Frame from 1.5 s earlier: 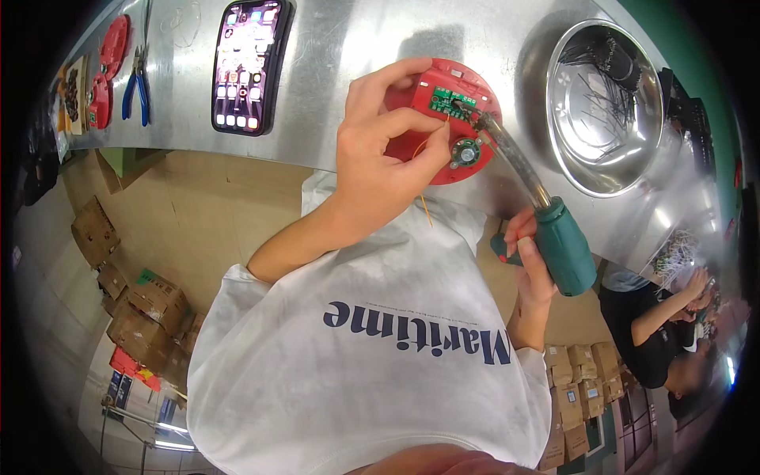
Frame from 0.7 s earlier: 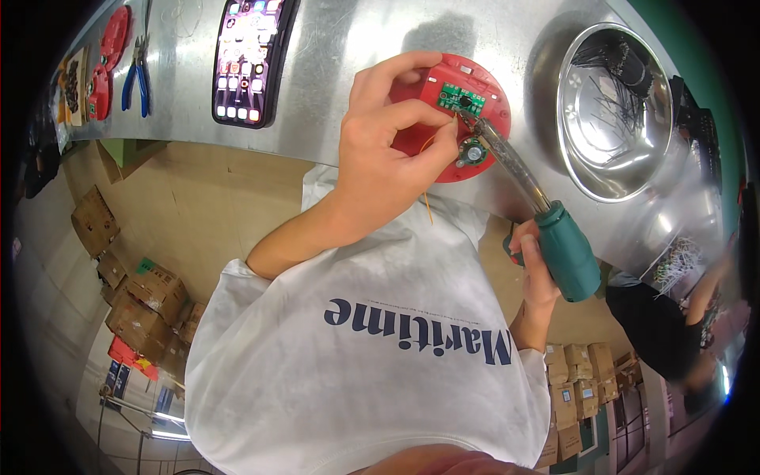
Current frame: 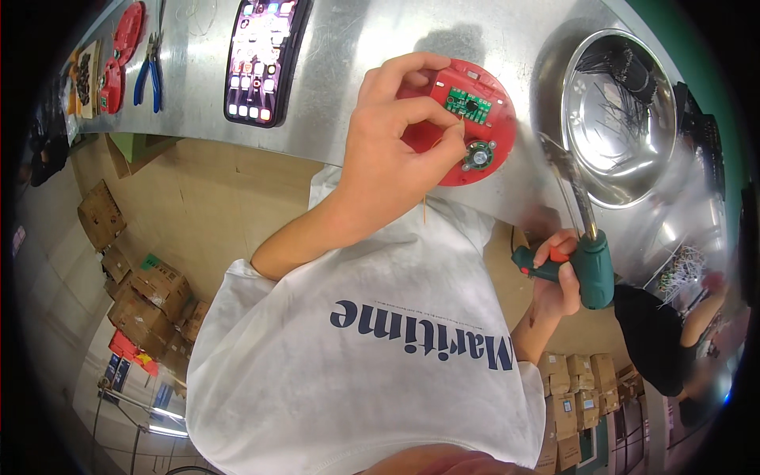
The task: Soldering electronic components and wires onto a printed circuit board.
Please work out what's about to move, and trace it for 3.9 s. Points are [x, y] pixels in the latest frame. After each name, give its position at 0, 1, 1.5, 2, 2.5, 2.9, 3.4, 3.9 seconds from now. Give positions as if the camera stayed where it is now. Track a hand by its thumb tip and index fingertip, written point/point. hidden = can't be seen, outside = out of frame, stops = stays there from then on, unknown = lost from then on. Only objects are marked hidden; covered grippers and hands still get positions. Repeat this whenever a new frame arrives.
green soldering gun: [593, 268] [613, 284] [608, 285] [610, 284] [612, 242] [599, 202] [596, 200] [589, 217]
red disc with circuit board: [456, 122] [478, 123] hidden hidden hidden hidden hidden hidden
left hand: [453, 131]/[456, 127] [418, 113]/[465, 71] [568, 113]/[579, 113] [581, 132]/[595, 138] [523, 207]/[541, 201] [476, 199]/[492, 164] unknown
right hand: [566, 270]/[568, 234] [599, 286]/[597, 263] [596, 282]/[592, 262] [598, 281]/[595, 260] [554, 219]/[587, 199] [533, 180]/[566, 161] [527, 192]/[569, 169] [523, 198]/[557, 180]

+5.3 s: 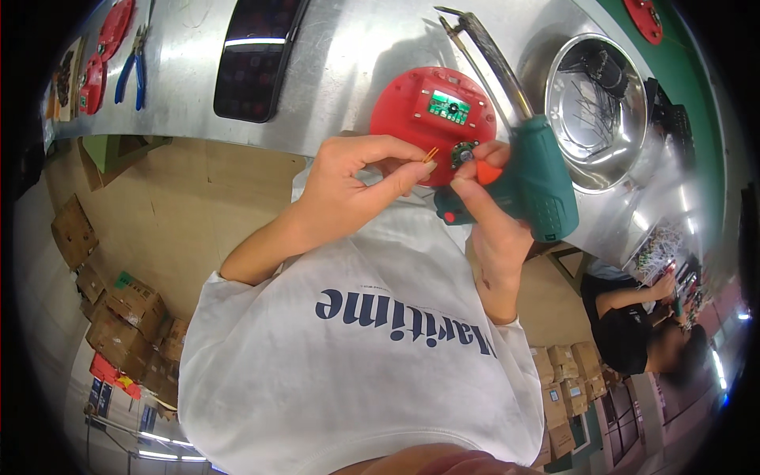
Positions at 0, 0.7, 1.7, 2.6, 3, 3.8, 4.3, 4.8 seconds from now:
green soldering gun: [540, 180] [533, 167] [534, 164] [547, 237] [548, 239] [565, 257] [576, 259] [582, 258]
left hand: [416, 174]/[423, 165] [418, 177]/[422, 167] [431, 174]/[442, 162] [431, 125]/[433, 115] [431, 122]/[432, 115] [429, 120]/[427, 117] [426, 124]/[423, 118] [418, 121]/[417, 115]
right hand: [461, 182]/[492, 152] [451, 176]/[485, 142] [468, 167]/[488, 137] [505, 236]/[503, 221] [505, 232]/[504, 217] [528, 251]/[528, 226] [550, 255]/[554, 224] [562, 257]/[568, 226]

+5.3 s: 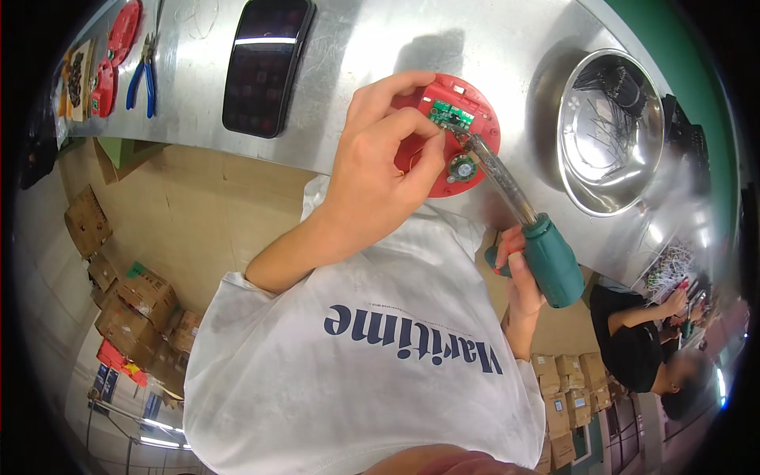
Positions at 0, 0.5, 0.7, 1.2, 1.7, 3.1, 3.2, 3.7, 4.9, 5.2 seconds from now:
green soldering gun: [551, 260] [553, 264] [554, 266] [561, 267] [631, 364] [606, 282] [607, 281] [603, 278] [593, 277] [593, 275]
left hand: [435, 141]/[431, 138] [438, 139]/[434, 137] [438, 140]/[433, 138] [438, 139]/[437, 136] [425, 131]/[420, 132] [416, 149]/[434, 111] [415, 145]/[439, 104] unknown
right hand: [508, 254]/[514, 234] [510, 258]/[513, 236] [509, 258]/[513, 238] [517, 267]/[519, 241] [630, 346]/[636, 327] [596, 281]/[590, 260] [596, 281]/[590, 261] [595, 270]/[587, 256] [582, 275]/[578, 254] [582, 275]/[578, 253]

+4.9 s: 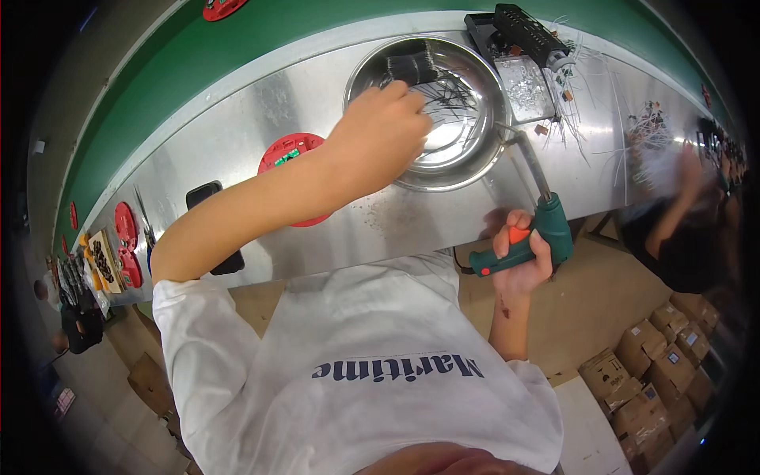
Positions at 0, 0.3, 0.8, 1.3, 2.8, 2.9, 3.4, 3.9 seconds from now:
green soldering gun: [551, 229] [551, 228] [549, 227] [427, 211] [372, 205] [373, 208] [371, 199] [367, 197]
left hand: [412, 139]/[414, 132] [413, 137]/[417, 132] [378, 197]/[392, 180] [351, 266]/[355, 256] [327, 259]/[327, 252] [328, 262]/[328, 253] [318, 257]/[317, 248] [328, 253]/[327, 245]
right hand: [538, 236]/[521, 221] [537, 236]/[521, 221] [530, 233]/[515, 219] [378, 250]/[383, 211] [336, 247]/[335, 215] [337, 253]/[335, 220] [334, 238]/[337, 208] [336, 237]/[338, 208]

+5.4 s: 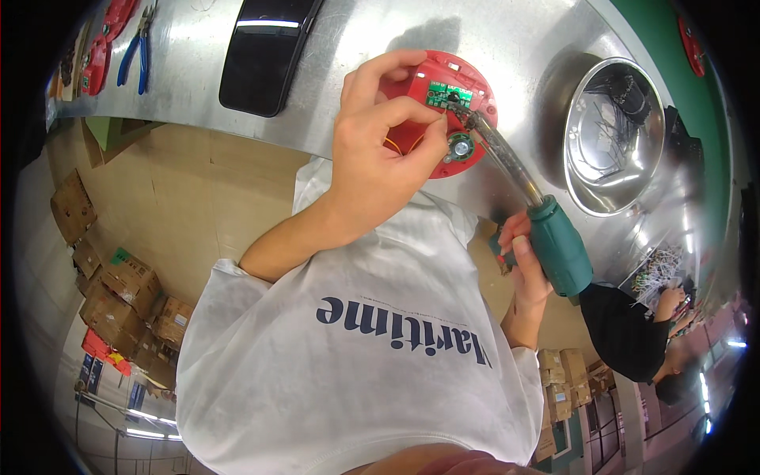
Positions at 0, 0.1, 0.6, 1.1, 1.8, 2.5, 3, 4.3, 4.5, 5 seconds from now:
green soldering gun: [559, 246] [559, 245] [559, 244] [556, 241] [587, 283] [582, 273] [588, 263] [581, 278] stops
red disc with circuit board: [437, 114] [438, 114] [438, 113] [437, 115] [432, 119] [429, 107] [735, 207] stops
left hand: [438, 124]/[436, 120] [438, 123]/[436, 120] [436, 127]/[433, 124] [436, 123]/[435, 120] [431, 124]/[428, 123] [419, 90]/[441, 42] unknown
right hand: [516, 239]/[517, 226] [520, 237]/[519, 225] [520, 232]/[522, 213] [516, 237]/[517, 220] [567, 282]/[574, 255] [569, 267]/[566, 247] [575, 259]/[569, 244] [571, 277]/[566, 256] stops

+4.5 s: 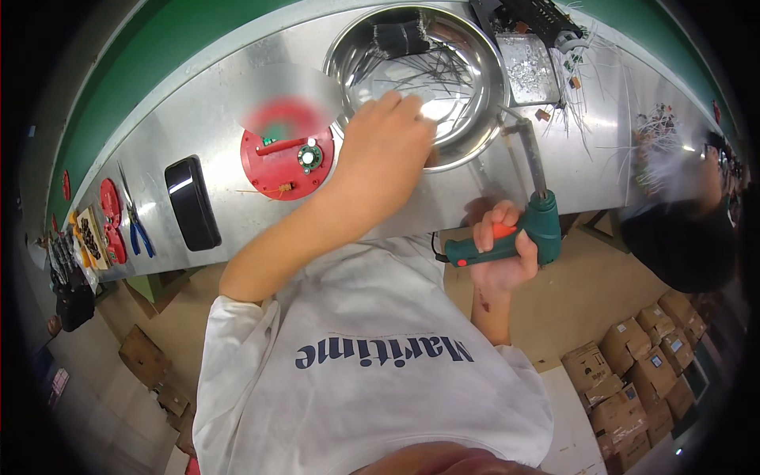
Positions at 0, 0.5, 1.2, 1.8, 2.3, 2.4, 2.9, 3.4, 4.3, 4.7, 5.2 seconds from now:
green soldering gun: [540, 228] [541, 228] [539, 227] [484, 205] [417, 194] [415, 192] [422, 179] [367, 176] [363, 167] [371, 167] [415, 187]
red disc with circuit board: [287, 151] [287, 151] [287, 151] [287, 151] [287, 151] [287, 151] [287, 151] [287, 151] [287, 151] [287, 151] [292, 182]
left hand: [421, 142]/[422, 134] [422, 119]/[424, 113] [408, 122]/[423, 113] [372, 226]/[378, 214] [338, 237]/[339, 227] [337, 237]/[339, 227] [285, 189]/[284, 176] [306, 225]/[308, 213] [317, 227]/[316, 218] [320, 224]/[318, 212] [307, 191]/[302, 184]
right hand: [524, 236]/[507, 219] [524, 236]/[508, 220] [524, 233]/[508, 217] [428, 220]/[435, 190] [361, 224]/[370, 185] [360, 221]/[372, 181] [368, 218]/[382, 171] [325, 217]/[329, 181] [329, 203]/[333, 175] [332, 205]/[337, 175] [379, 205]/[378, 178]

